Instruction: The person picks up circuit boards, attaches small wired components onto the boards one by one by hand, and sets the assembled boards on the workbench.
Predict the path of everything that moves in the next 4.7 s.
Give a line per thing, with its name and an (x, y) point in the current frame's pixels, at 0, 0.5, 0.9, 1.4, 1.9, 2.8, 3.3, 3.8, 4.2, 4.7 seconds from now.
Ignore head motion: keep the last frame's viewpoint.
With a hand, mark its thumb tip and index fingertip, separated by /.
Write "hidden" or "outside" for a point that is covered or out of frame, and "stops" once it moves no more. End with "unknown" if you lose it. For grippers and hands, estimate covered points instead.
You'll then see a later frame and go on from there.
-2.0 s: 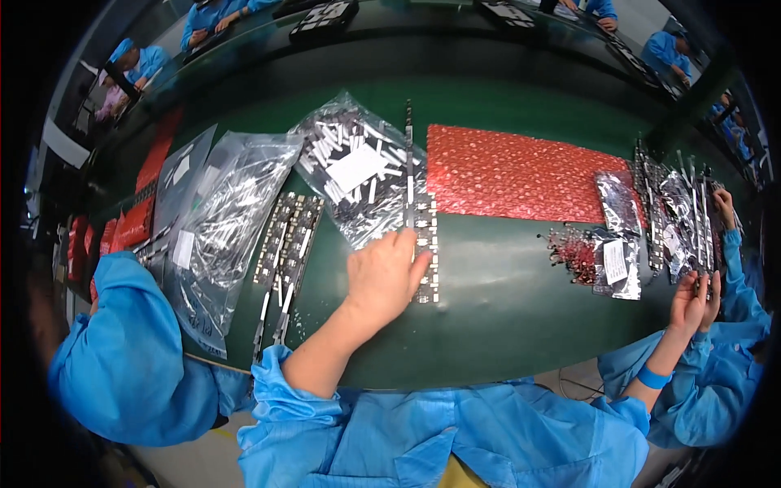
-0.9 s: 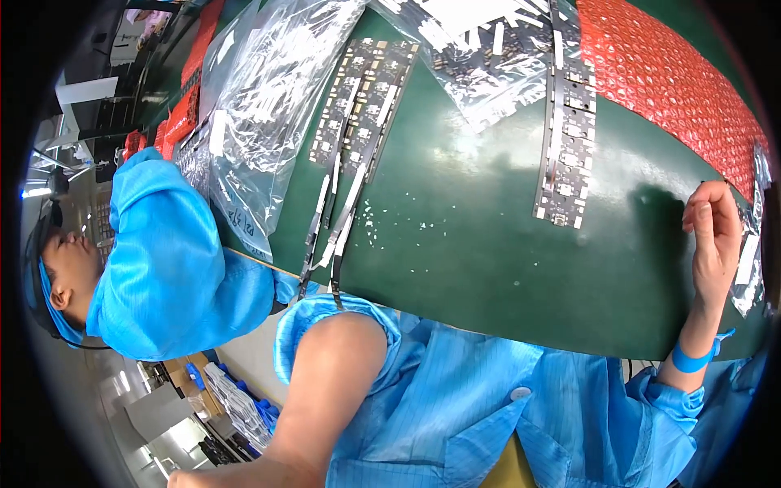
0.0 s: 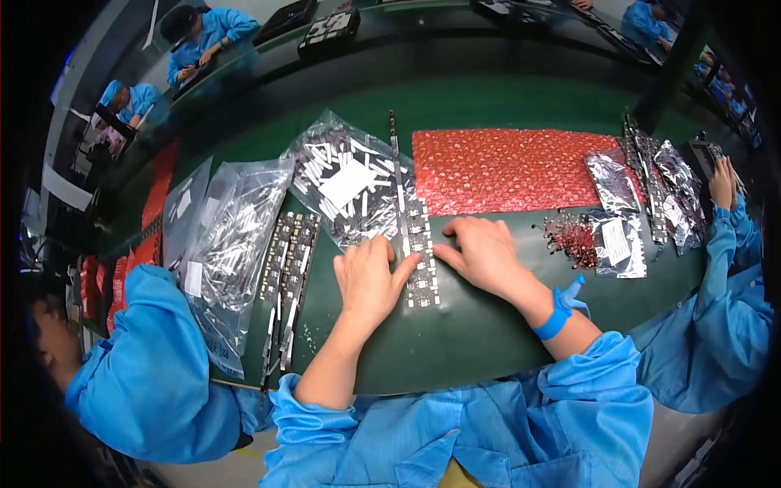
black circuit board panel with ribbon cables: (420, 254) (419, 260) (447, 304) (435, 315) (423, 309) (427, 313) (429, 324) (426, 330) (428, 328) (430, 324)
small component with red and black wires: hidden hidden hidden (532, 222) (468, 261) (447, 276) (452, 280) stops
left hand: (411, 261)/(387, 261) (423, 266)/(393, 267) (418, 241)/(434, 237) (440, 271)/(444, 261) (438, 256)/(449, 264) (434, 267)/(442, 269) (430, 279)/(433, 284) (433, 284)/(435, 291) (436, 285)/(434, 290) (439, 283)/(430, 291)
right hand: (440, 251)/(451, 236) (426, 244)/(433, 222) (465, 282)/(470, 263) (535, 233)/(540, 231) (486, 257)/(490, 254) (462, 279)/(461, 273) (466, 280)/(465, 274) (466, 288)/(462, 279) (466, 287)/(462, 279) (459, 285)/(460, 284)

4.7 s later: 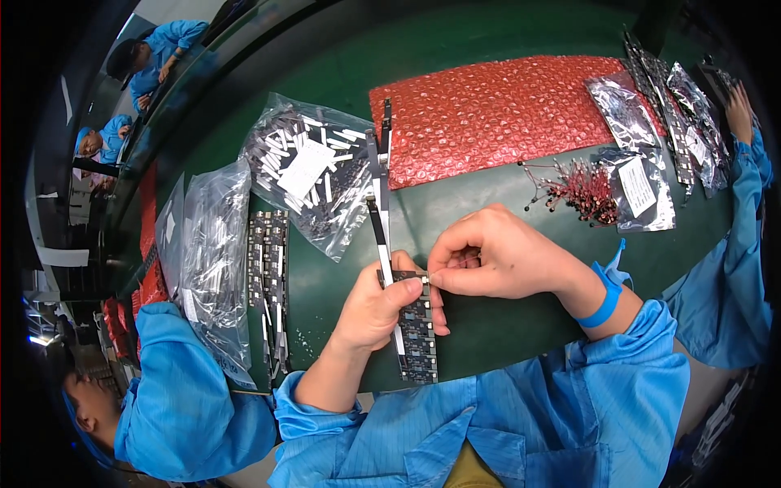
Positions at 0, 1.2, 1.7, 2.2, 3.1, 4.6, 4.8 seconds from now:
black circuit board panel with ribbon cables: (414, 326) (407, 302) (411, 304) (410, 301) (409, 299) (410, 313) (410, 312)
small component with red and black wires: (432, 278) (428, 214) (436, 216) (431, 217) (411, 211) (436, 227) (432, 226)
small component with red and black wires: hidden (529, 167) (533, 170) (517, 174) (432, 268) (423, 279) (421, 279)
left hand: (418, 277)/(412, 284) (403, 264)/(418, 248) (411, 266)/(427, 252) (416, 264)/(427, 250) (421, 269)/(419, 249) (405, 278)/(416, 270) (405, 272)/(416, 275)
right hand: (441, 277)/(444, 274) (535, 162)/(539, 154) (540, 163)/(544, 158) (520, 169)/(506, 135) (447, 265)/(441, 252) (432, 279)/(441, 277) (432, 280)/(437, 276)

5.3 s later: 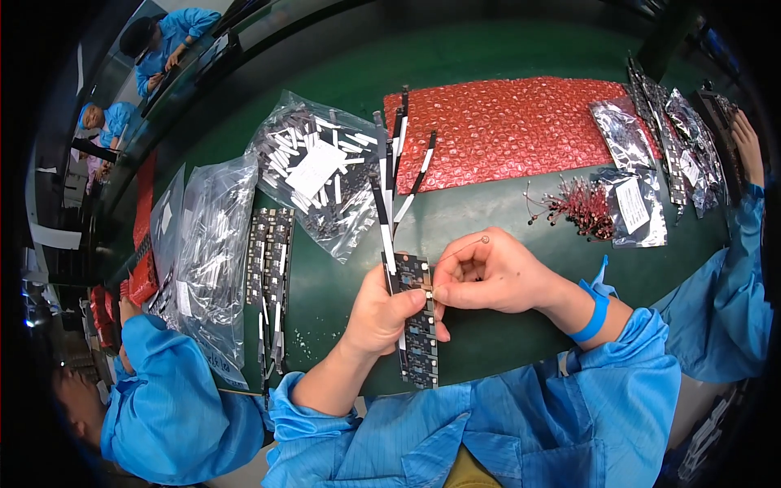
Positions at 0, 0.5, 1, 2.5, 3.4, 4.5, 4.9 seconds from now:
black circuit board panel with ribbon cables: (415, 320) (422, 316) (406, 286) (420, 293) (420, 298) (421, 301) (418, 285)
small component with red and black wires: (459, 250) (452, 236) (429, 209) (444, 207) (454, 209) (457, 219) (447, 203)
small component with red and black wires: (436, 294) (434, 281) (433, 241) (441, 254) (440, 260) (443, 253) (444, 250)
small component with red and black wires: hidden hidden (534, 204) (449, 281) hidden (443, 292) (444, 266)
left hand: (427, 290)/(421, 281) (425, 284)/(434, 273) (402, 259)/(408, 234) (429, 281)/(435, 267) (426, 290)/(434, 271) (428, 297)/(443, 283) (426, 296)/(427, 264)
right hand: (440, 292)/(441, 294) (440, 282)/(440, 285) (541, 200)/(546, 191) (464, 280)/(463, 273) unknown

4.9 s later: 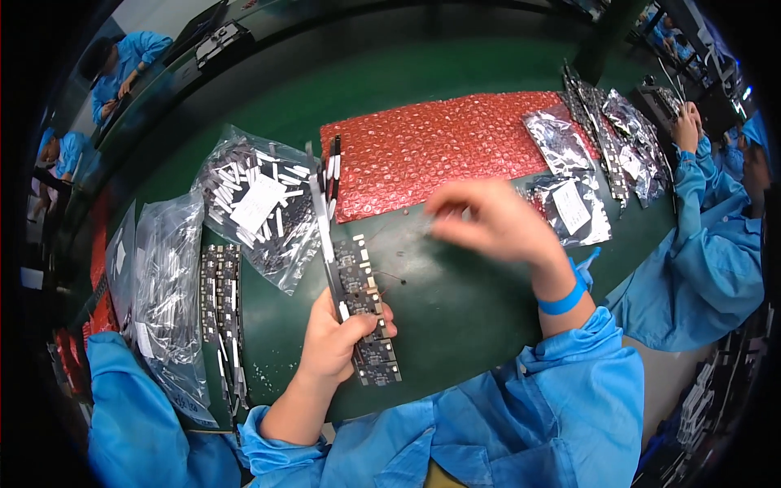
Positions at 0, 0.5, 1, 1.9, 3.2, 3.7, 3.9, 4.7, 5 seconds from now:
black circuit board panel with ribbon cables: (365, 310) (354, 286) (357, 288) (355, 291) (356, 295) (353, 292) (353, 292) (355, 295) (350, 288)
small component with red and black wires: (386, 228) (368, 200) (368, 202) (369, 205) (381, 206) (375, 204) (372, 202) (377, 207) hidden
small component with red and black wires: (387, 273) (368, 245) (365, 248) (370, 250) (384, 255) (375, 252) (378, 251) (381, 254) (372, 243)
small component with red and black wires: (388, 289) (378, 250) (375, 250) (382, 255) (391, 260) (389, 257) (386, 256) (390, 261) (380, 252)
small component with red and black wires: hidden (449, 227) (419, 263) (390, 304) (384, 310) (383, 307) (381, 306) (383, 309) (372, 247)
left hand: (374, 320)/(372, 289) (363, 292)/(360, 261) (377, 287)/(377, 271) (381, 299)/(377, 280) (369, 312)/(365, 282) (369, 308)/(358, 280) (370, 309)/(361, 280) (374, 310)/(374, 288) (370, 307)/(368, 285)
right hand: (439, 231)/(436, 216) (458, 225)/(465, 219) (433, 258)/(438, 254) (403, 301)/(402, 294) (393, 310)/(397, 306) (392, 305)/(395, 306) (390, 302)/(391, 302) (388, 307)/(386, 307) (425, 274)/(412, 257)

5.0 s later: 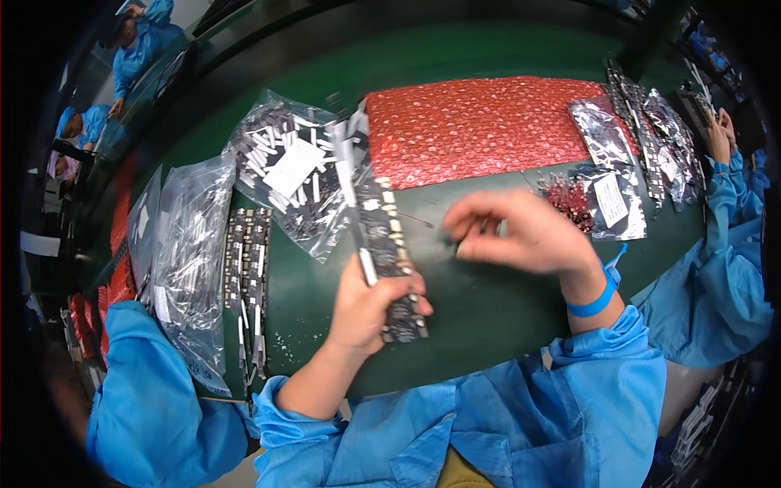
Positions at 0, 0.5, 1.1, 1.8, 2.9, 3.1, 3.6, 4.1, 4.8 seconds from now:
black circuit board panel with ribbon cables: (388, 260) (380, 237) (400, 246) (394, 245) (393, 238) (393, 235) (398, 237) stops
small component with red and black wires: (416, 215) (402, 196) (420, 208) (415, 205) (420, 190) (418, 189) (426, 195) stops
small component with red and black wires: (423, 225) (408, 210) (429, 213) (425, 210) (422, 197) (421, 198) (428, 200) (434, 205) hidden
small component with red and black wires: (415, 220) (424, 229) (439, 244) (433, 246) (439, 227) (439, 228) (445, 235) stops
small component with red and black wires: (499, 232) (493, 243) (444, 273) (431, 280) (425, 271) (426, 273) (428, 276) stops
left hand: (408, 281)/(407, 258) (391, 257)/(392, 225) (422, 266)/(412, 253) (425, 275)/(407, 246) (410, 272)/(413, 253) (411, 275)/(417, 259) (416, 279)/(418, 259) (416, 280)/(420, 265) (423, 283)/(427, 271)
right hand: (467, 252)/(456, 233) (504, 236)/(504, 227) (468, 268)/(467, 262) (448, 277)/(445, 263) (441, 277)/(441, 267) stops

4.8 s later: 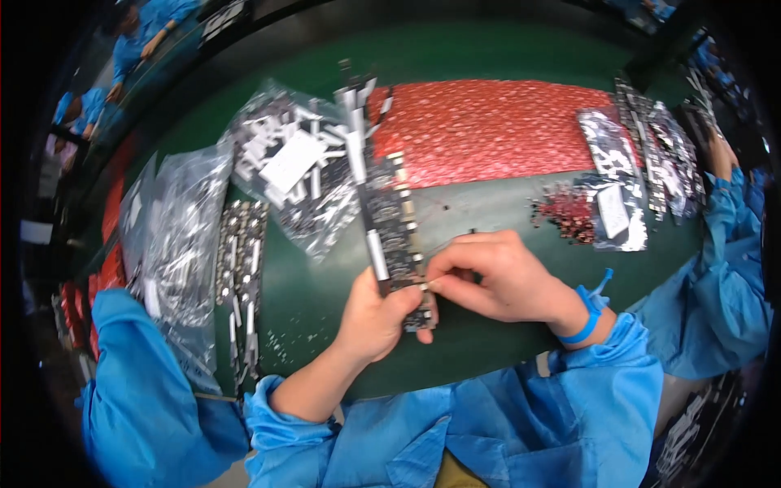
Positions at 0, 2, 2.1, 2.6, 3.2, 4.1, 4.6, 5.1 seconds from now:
black circuit board panel with ribbon cables: (397, 242) (378, 228) (377, 226) (384, 229) (384, 228) (381, 223) (379, 221) (391, 228)
small component with red and black wires: (427, 198) (400, 187) (400, 185) (411, 184) (409, 182) (407, 176) (404, 174) (404, 186)
small component with red and black wires: (447, 240) (423, 218) (424, 216) (430, 215) stops
left hand: (421, 287)/(425, 274) (419, 275)/(402, 248) (416, 275)/(399, 246) (401, 291)/(400, 244) (407, 293)/(400, 245) (415, 294)/(402, 247) (414, 288)/(404, 250) (426, 287)/(409, 245)
right hand: (440, 280)/(438, 274) (442, 280)/(439, 267) (443, 277)/(441, 268) (438, 287)/(439, 280) (436, 289)/(437, 281) (432, 288)/(427, 287) (427, 284)/(422, 283) (426, 274)/(427, 264)

